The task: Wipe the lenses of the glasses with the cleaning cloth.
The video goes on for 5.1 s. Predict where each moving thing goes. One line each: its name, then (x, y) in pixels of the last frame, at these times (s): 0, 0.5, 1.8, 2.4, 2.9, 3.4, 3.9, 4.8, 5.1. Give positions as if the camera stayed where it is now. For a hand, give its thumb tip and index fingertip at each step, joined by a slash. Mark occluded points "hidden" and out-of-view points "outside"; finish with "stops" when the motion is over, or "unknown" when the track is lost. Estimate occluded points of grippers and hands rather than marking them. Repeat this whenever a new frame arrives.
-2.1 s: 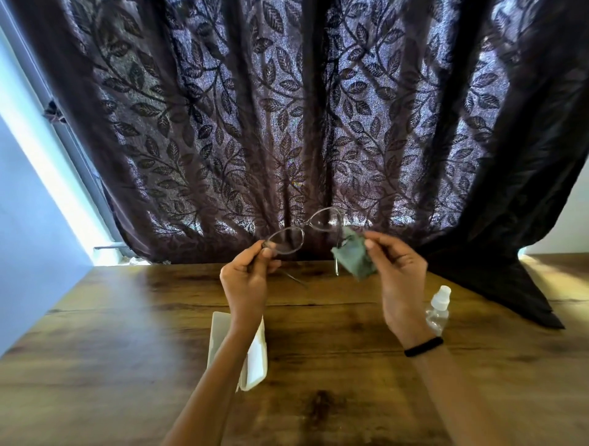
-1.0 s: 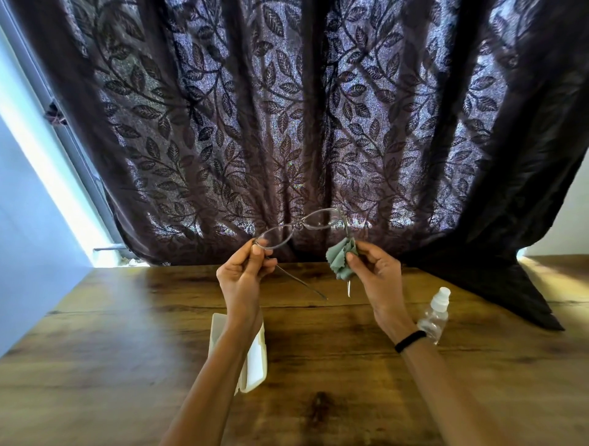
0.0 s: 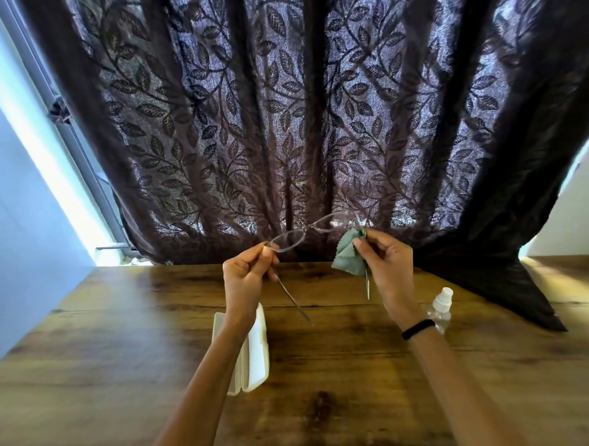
thin-framed eyeglasses: (311, 231) (315, 239) (322, 234) (323, 233) (296, 226) (327, 231) (323, 226) (291, 219) (297, 228)
green cleaning cloth: (349, 254) (344, 255) (307, 277) (289, 283) (312, 320) (297, 294) (294, 291) (349, 315) (351, 318)
left hand: (268, 248)/(280, 250) (271, 250)/(279, 246) (286, 254)/(290, 245) (289, 254)/(297, 246) (269, 250)/(276, 246) (294, 258)/(298, 254) (288, 256)/(293, 253) (258, 244)/(257, 235) (262, 250)/(268, 241)
right hand: (355, 241)/(358, 224) (352, 239)/(355, 223) (315, 262)/(318, 251) (290, 275)/(289, 262) (316, 311)/(315, 301) (297, 277)/(296, 274) (297, 277)/(295, 267) (354, 304)/(356, 297) (370, 276)/(372, 278)

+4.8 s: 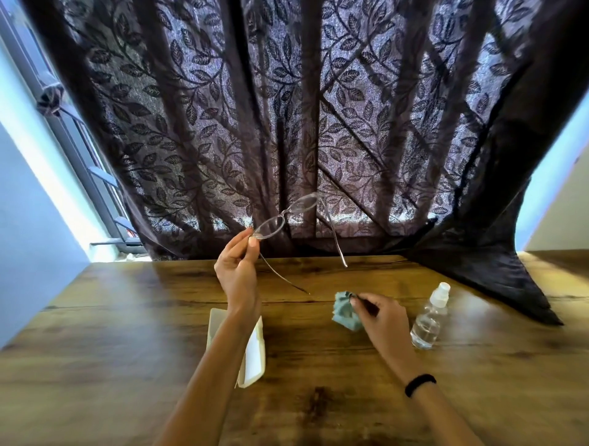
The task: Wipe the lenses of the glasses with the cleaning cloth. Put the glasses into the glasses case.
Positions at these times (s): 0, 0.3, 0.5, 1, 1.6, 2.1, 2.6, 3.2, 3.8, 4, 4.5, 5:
thin-framed eyeglasses: (287, 214) (292, 223) (310, 233) (326, 284) (326, 288) (323, 274) (322, 270) (328, 277) (321, 286) (296, 303) (229, 327) (244, 339)
left hand: (254, 239)/(253, 230) (258, 245)/(263, 237) (271, 248)/(276, 241) (282, 276)/(294, 256) (294, 276)/(294, 262) (286, 267)/(282, 253) (282, 267)/(277, 252) (290, 277)/(292, 263) (282, 295)/(281, 287) (258, 320)/(261, 319) (216, 367)/(220, 355) (246, 369)/(241, 358)
right hand: (351, 300)/(353, 293) (367, 271)/(369, 273) (369, 248)/(364, 252) (370, 255)/(370, 246) (347, 269)/(341, 256) (336, 276)/(341, 250) (366, 276)/(364, 271) (371, 271)/(368, 267) (357, 273)/(355, 273) (332, 274)/(327, 272) (239, 279)/(236, 281) (235, 304)/(236, 307)

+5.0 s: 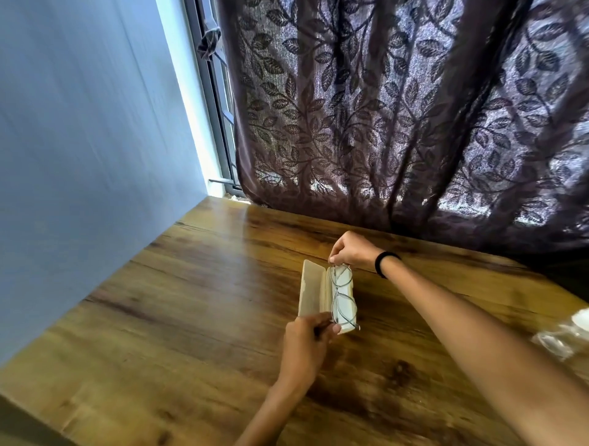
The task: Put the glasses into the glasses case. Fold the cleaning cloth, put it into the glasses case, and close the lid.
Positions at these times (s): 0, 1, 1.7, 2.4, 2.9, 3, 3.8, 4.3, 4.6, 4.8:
thin-framed eyeglasses: (342, 293) (344, 297) (342, 291) (341, 291) (340, 290) (340, 290) (330, 296) stops
translucent cream glasses case: (327, 296) (335, 290) (334, 286) (336, 285) (335, 283) (333, 283) (356, 281) stops
left hand: (338, 320)/(332, 309) (334, 322)/(335, 310) (319, 319)/(328, 299) (317, 317)/(323, 304) (318, 314)/(323, 302) (319, 314)/(324, 302) (379, 291)/(383, 285) (432, 301)/(435, 288) (436, 296)/(440, 277) (439, 300)/(439, 285)
right hand: (330, 260)/(330, 264) (352, 272)/(349, 269) (353, 271)/(352, 269) (354, 270)/(355, 267) (357, 265)/(355, 264) (356, 265)/(355, 264) (414, 262)/(412, 259) (449, 304)/(457, 298) (452, 292)/(454, 295) (458, 283)/(455, 286)

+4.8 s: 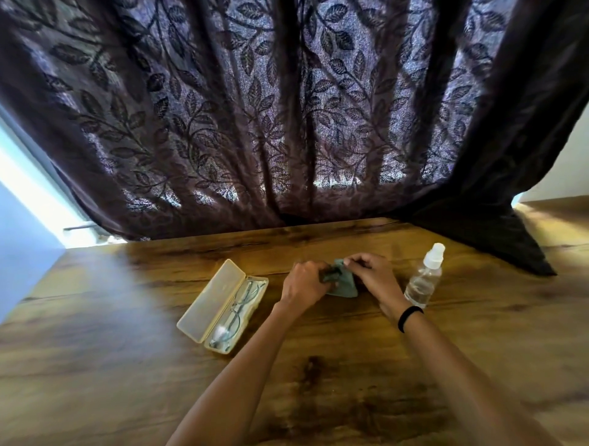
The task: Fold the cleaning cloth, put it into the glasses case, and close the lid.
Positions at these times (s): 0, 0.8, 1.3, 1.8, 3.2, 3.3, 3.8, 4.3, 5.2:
green cleaning cloth: (341, 280) (346, 281) (334, 281) (324, 273) (301, 261) (304, 269) (300, 267) (306, 275) (298, 254)
left hand: (334, 279)/(332, 265) (337, 256)/(341, 246) (333, 240)/(331, 250) (325, 224)/(322, 227) (301, 210)/(297, 216) (304, 211)/(300, 217) (299, 212)/(297, 218) (312, 215)/(309, 221) (285, 222)/(280, 219)
right hand: (343, 259)/(342, 263) (345, 246)/(344, 250) (332, 252)/(333, 247) (321, 260)/(321, 248) (309, 261)/(309, 252) (304, 264)/(302, 255) (318, 264)/(316, 262) (308, 267)/(296, 259) (332, 223)/(330, 224)

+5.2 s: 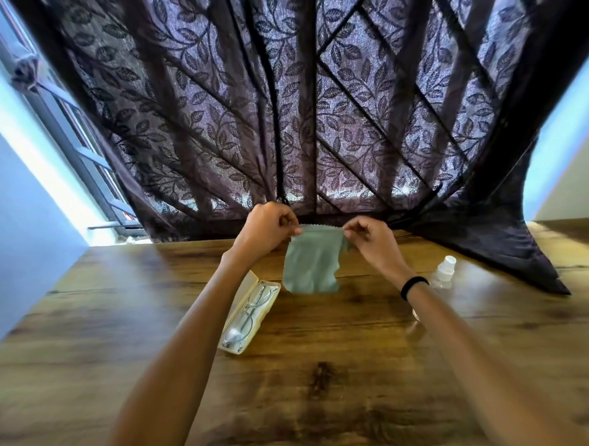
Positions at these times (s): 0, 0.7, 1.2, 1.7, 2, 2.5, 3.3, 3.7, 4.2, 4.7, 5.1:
green cleaning cloth: (313, 259) (338, 311) (344, 324) (337, 314) (338, 314) (336, 320) (306, 317) (314, 324) (314, 323) (319, 318) (320, 316)
left hand: (300, 229)/(296, 226) (311, 339)/(316, 333) (317, 324)/(313, 319) (304, 293)/(304, 295) (319, 304)/(309, 288) (323, 330)/(317, 300) (309, 346)/(307, 324) (318, 347)/(319, 316) (315, 338)/(318, 330) (312, 309)/(313, 307) (310, 298)/(306, 290)
right hand: (346, 232)/(343, 233) (361, 324)/(350, 323) (364, 319)/(356, 315) (351, 285)/(345, 286) (361, 291)/(362, 293) (365, 324)/(371, 322) (310, 335)/(296, 317) (335, 335)/(325, 314) (339, 334)/(328, 323) (337, 306)/(332, 301) (334, 299)/(332, 299)

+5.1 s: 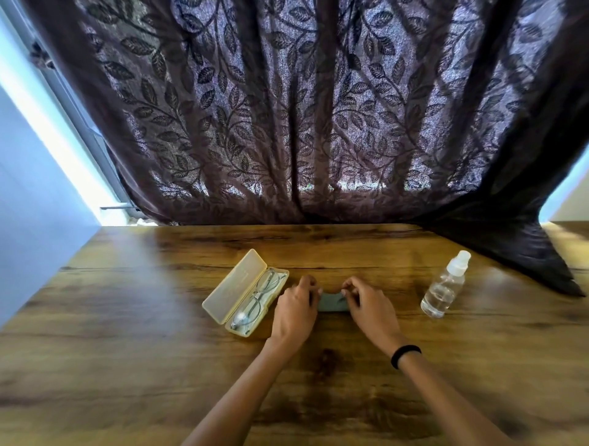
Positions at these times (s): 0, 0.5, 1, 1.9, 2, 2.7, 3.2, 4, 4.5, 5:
green cleaning cloth: (333, 303) (331, 305) (292, 294) (232, 295) (231, 295) (232, 296) (232, 296) hidden hidden hidden
translucent cream glasses case: (246, 293) (246, 293) (246, 293) (250, 292) (249, 292) (245, 294) (263, 302) (283, 304) (284, 302) (272, 294)
left hand: (319, 287)/(315, 279) (322, 302)/(318, 285) (297, 293)/(290, 282) (245, 292)/(238, 284) (244, 292)/(237, 284) (208, 277)/(216, 291) (242, 285)/(246, 295) (297, 303)/(266, 308) (301, 305)/(266, 297) (285, 298)/(259, 288)
right hand: (342, 289)/(341, 289) (338, 303)/(343, 300) (309, 278)/(312, 271) (255, 277)/(257, 275) (256, 273)/(258, 272) (236, 251)/(243, 255) (250, 255)/(250, 257) (287, 269)/(291, 260) (293, 276)/(296, 265) (281, 269)/(286, 257)

